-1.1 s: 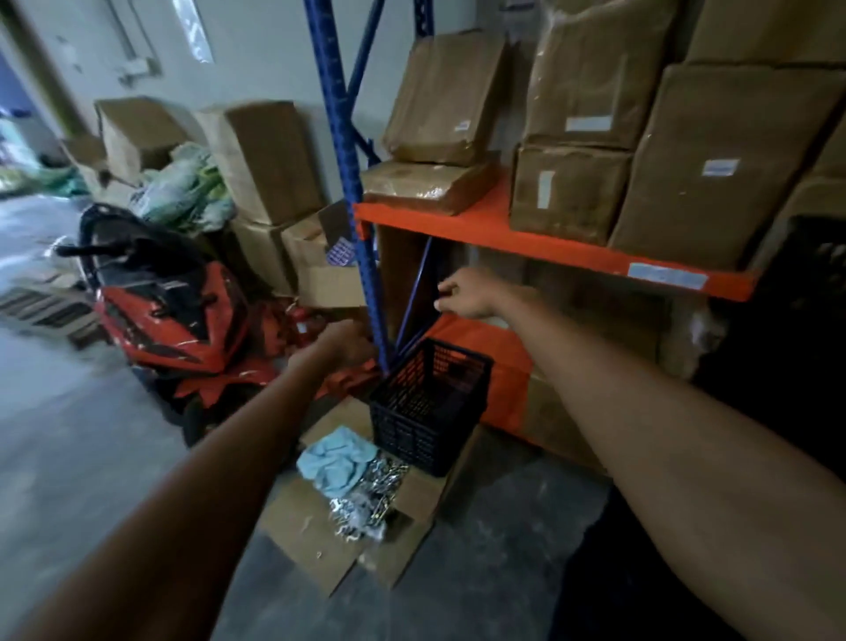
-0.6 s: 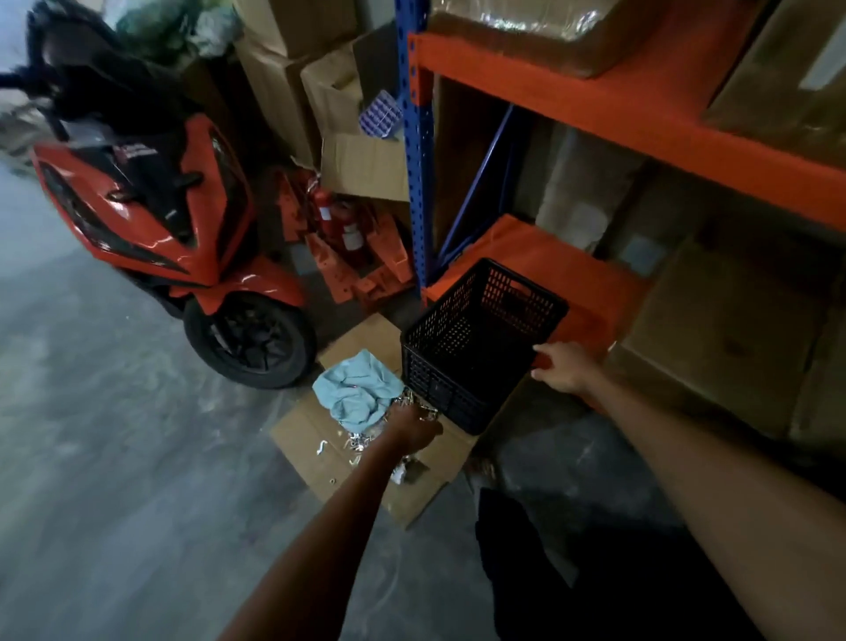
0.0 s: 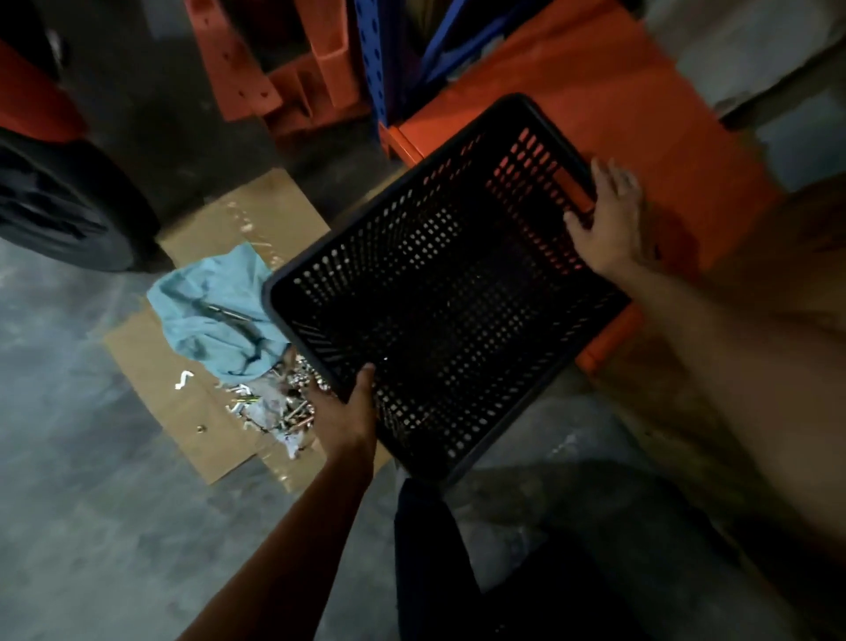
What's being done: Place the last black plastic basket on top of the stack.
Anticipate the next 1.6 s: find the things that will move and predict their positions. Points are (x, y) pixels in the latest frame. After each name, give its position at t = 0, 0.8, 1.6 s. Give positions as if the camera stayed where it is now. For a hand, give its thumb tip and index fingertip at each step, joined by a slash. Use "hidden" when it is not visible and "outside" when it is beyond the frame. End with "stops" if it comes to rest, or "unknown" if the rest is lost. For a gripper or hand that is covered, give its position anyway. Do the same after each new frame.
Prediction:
black plastic basket: (447, 291) (393, 346) hidden
left hand: (368, 367)/(335, 377) (117, 338)/(24, 289) unknown
right hand: (567, 213)/(599, 168) (629, 316)/(636, 291) unknown

